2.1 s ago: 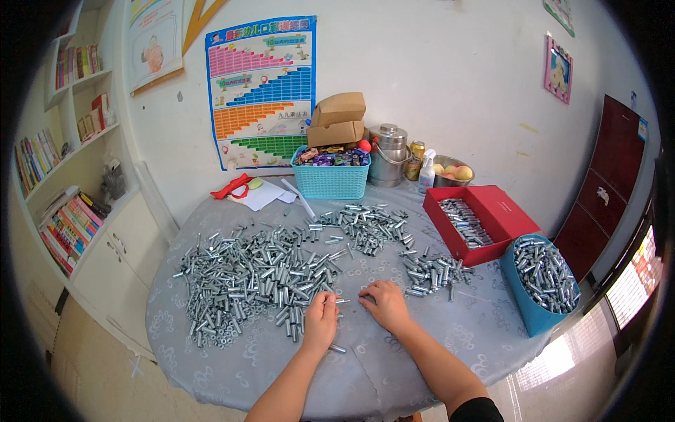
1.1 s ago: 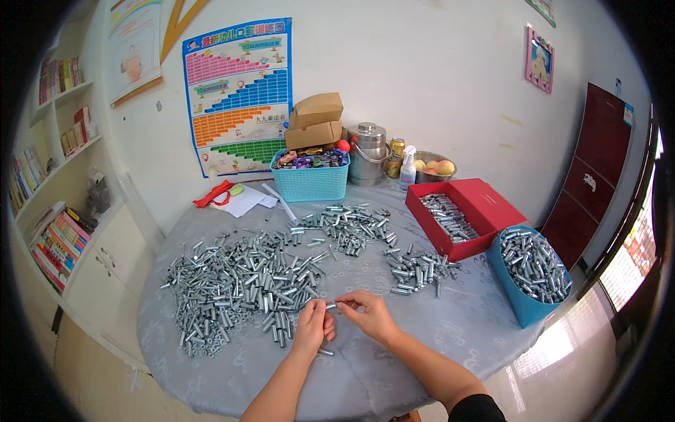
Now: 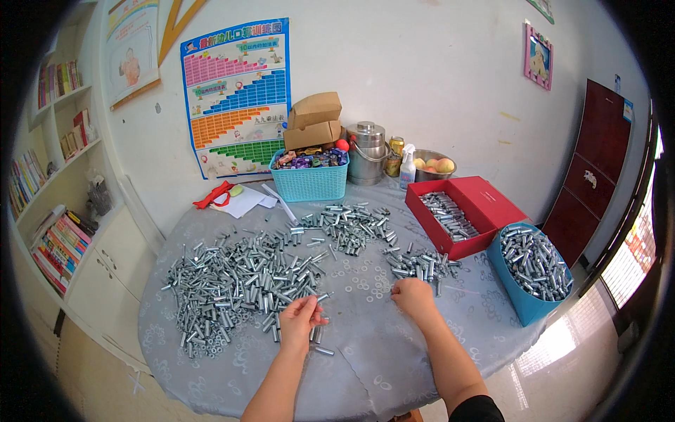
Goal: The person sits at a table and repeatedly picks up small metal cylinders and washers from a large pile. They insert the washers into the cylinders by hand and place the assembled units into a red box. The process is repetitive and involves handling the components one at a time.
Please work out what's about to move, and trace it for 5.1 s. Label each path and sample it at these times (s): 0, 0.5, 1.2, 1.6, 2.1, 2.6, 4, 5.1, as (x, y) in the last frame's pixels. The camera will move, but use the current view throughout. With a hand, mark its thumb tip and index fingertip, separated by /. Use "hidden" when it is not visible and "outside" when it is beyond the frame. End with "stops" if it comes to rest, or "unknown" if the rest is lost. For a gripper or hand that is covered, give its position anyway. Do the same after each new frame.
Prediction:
silver expansion bolt with sleeve: (320, 300) (331, 303) (340, 305) (339, 301) (299, 291) (305, 292) (299, 294) (328, 303)
left hand: (313, 300)/(317, 299) (323, 304)/(328, 304) (331, 308)/(336, 308) (328, 305)/(334, 304) (289, 294)/(296, 294) (295, 296)/(302, 296) (293, 297)/(298, 298) (317, 303)/(324, 310)
right hand: (392, 297)/(397, 294) (356, 297)/(355, 292) (353, 304)/(351, 296) (359, 295)/(355, 292) (330, 294)/(330, 286) (330, 296)/(333, 287) (347, 311)/(342, 302) (343, 304)/(342, 295)

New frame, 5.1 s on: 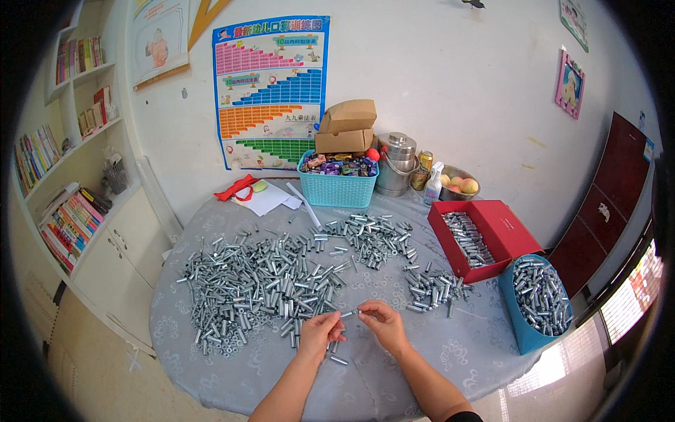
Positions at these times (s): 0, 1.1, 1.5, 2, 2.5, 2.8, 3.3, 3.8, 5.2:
silver expansion bolt with sleeve: (347, 314) (344, 313) (350, 317) (393, 303) hidden hidden hidden hidden hidden
silver threaded bolt: hidden hidden hidden hidden hidden hidden (320, 329) (329, 324) (326, 313)
silver metal sleeve: hidden hidden hidden hidden hidden (335, 330) (342, 328) (352, 312) (330, 311)
left hand: (336, 313)/(341, 320) (335, 314)/(339, 317) (341, 317)/(344, 317) (343, 316)/(344, 307) (307, 301)/(312, 297) (287, 292)/(291, 287) (324, 335)/(319, 332) (321, 318)/(318, 312) (321, 319)/(325, 317)
right hand: (361, 317)/(361, 308) (368, 312)/(359, 315) (364, 315)/(358, 312) (397, 293)/(392, 293) (436, 282)/(440, 274) (349, 332)/(344, 321) (349, 332)/(348, 325) (354, 321)/(353, 309) (380, 307)/(381, 300)

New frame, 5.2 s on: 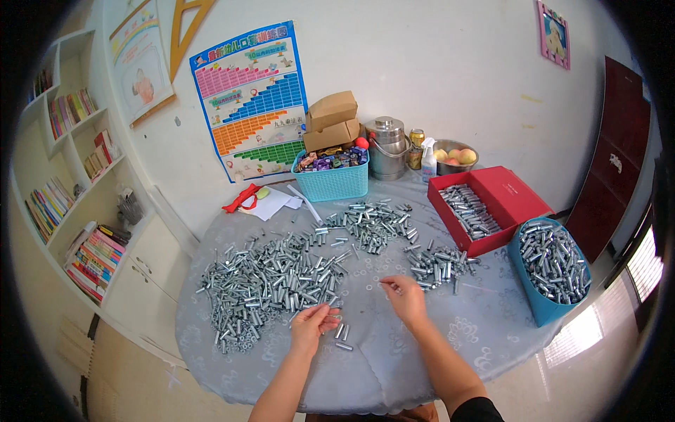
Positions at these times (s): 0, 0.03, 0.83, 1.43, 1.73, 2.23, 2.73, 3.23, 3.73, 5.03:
silver threaded bolt: (329, 303) (328, 303) (344, 316) (344, 316) (342, 314) (317, 303) (329, 309) (334, 312) (329, 309) (348, 317)
silver metal sleeve: (332, 300) (331, 301) (347, 314) (347, 314) (343, 312) (318, 300) (331, 307) (335, 310) (330, 306) (349, 315)
small hex nut: hidden hidden hidden hidden hidden hidden hidden hidden (346, 274) (364, 310)
left hand: (325, 309)/(329, 306) (323, 308)/(327, 306) (337, 320)/(341, 316) (335, 320)/(342, 319) (334, 318)/(340, 318) (310, 309)/(316, 308) (322, 314)/(327, 313) (326, 316)/(332, 315) (321, 313)/(327, 312) (335, 320)/(339, 316)
right hand: (381, 291)/(382, 284) (386, 290)/(387, 284) (363, 306)/(363, 303) (358, 307)/(356, 304) (353, 311)/(352, 304) (352, 293)/(352, 286) (348, 301)/(347, 298) (346, 304)/(343, 299) (348, 279)/(349, 274) (357, 304)/(364, 312)

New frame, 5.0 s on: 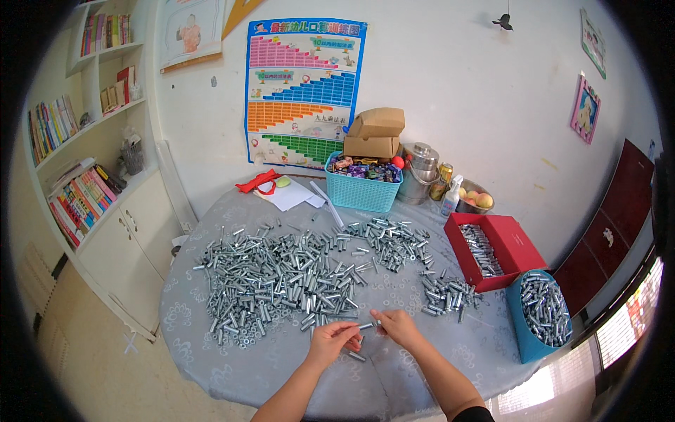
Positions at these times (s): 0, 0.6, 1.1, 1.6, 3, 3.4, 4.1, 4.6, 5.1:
silver threaded bolt: (363, 327) (355, 321) (353, 320) (343, 313) (351, 318) (359, 323) hidden hidden hidden
silver metal sleeve: (366, 326) (359, 320) (356, 319) (346, 311) (354, 317) (362, 322) hidden hidden hidden
left hand: (353, 328)/(356, 325) (347, 323)/(351, 322) (346, 322)/(350, 322) (335, 316)/(339, 317) (342, 321)/(346, 320) (347, 324)/(351, 323) (331, 316)/(333, 310) (338, 321)/(341, 315) (345, 322)/(346, 318)
right hand: (374, 316)/(377, 325) (371, 321)/(368, 316) (378, 315)/(372, 314) (369, 317)/(367, 308) (377, 323)/(369, 319) (374, 320)/(369, 316) (443, 298)/(428, 303) (369, 339)/(368, 330) (366, 350)/(365, 341)

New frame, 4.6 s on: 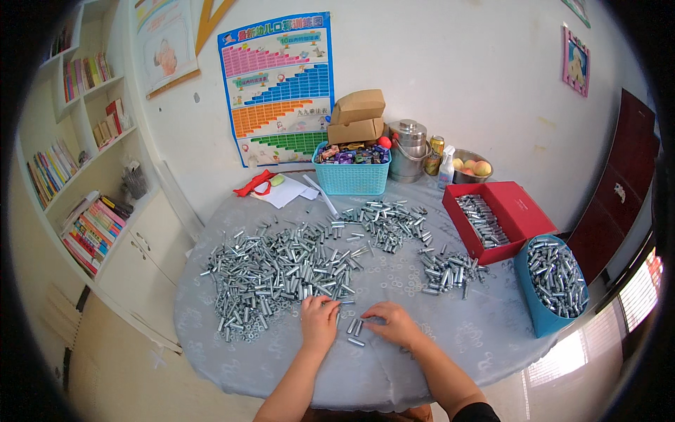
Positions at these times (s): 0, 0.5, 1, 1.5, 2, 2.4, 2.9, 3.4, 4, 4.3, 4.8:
silver threaded bolt: hidden (348, 306) (343, 307) (347, 310) (351, 310) (356, 311) (363, 318) (341, 305) (349, 307) stops
silver metal sleeve: (359, 327) (360, 331) (375, 303) (374, 305) (375, 306) (374, 308) (369, 316) (346, 302) (354, 305) stops
left hand: (336, 309)/(338, 302) (344, 308)/(344, 304) (343, 310)/(338, 300) (345, 311)/(342, 309) (348, 312)/(349, 310) (345, 311)/(349, 313) (355, 317)/(360, 318) (332, 306)/(337, 303) (340, 309)/(344, 306) stops
right hand: (369, 324)/(368, 314) (367, 335)/(366, 326) (374, 311)/(375, 297) (373, 312)/(379, 301) (373, 313)/(379, 304) (373, 315)/(377, 308) (369, 321)/(370, 313) (409, 295)/(411, 289) (408, 296)/(409, 287) (407, 296)/(408, 286) (405, 296)/(402, 287)

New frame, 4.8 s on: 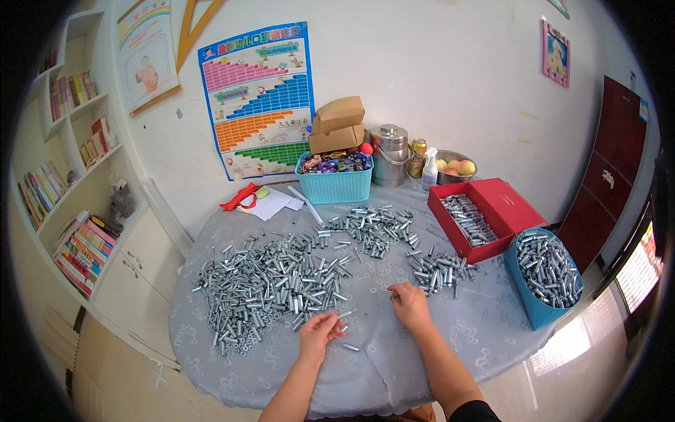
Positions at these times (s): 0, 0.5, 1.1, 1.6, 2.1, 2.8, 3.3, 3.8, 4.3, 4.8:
silver threaded bolt: (343, 315) (347, 319) (348, 319) (347, 320) (344, 318) (302, 304) (320, 306) (326, 308) (316, 304) (316, 304)
silver metal sleeve: (346, 313) (350, 316) (352, 317) (351, 318) (348, 316) (304, 300) (323, 304) (328, 305) (319, 301) (318, 302)
small flat washer: (391, 292) (359, 312) (362, 314) (359, 315) hidden hidden hidden hidden hidden hidden
left hand: (333, 317)/(337, 314) (338, 321)/(343, 317) (339, 321)/(345, 319) (338, 321)/(344, 320) (335, 318)/(341, 317) (296, 307)/(300, 304) (311, 309)/(316, 307) (315, 311)/(322, 309) (306, 308)/(311, 307) (307, 308)/(312, 306)
right hand: (395, 299)/(391, 291) (366, 316)/(362, 307) (366, 317)/(363, 309) (365, 315)/(360, 311) (356, 311)/(348, 306) (337, 321)/(335, 316) (341, 298)/(341, 293) (340, 302)/(338, 298) (344, 305)/(339, 290) (376, 282)/(374, 276)

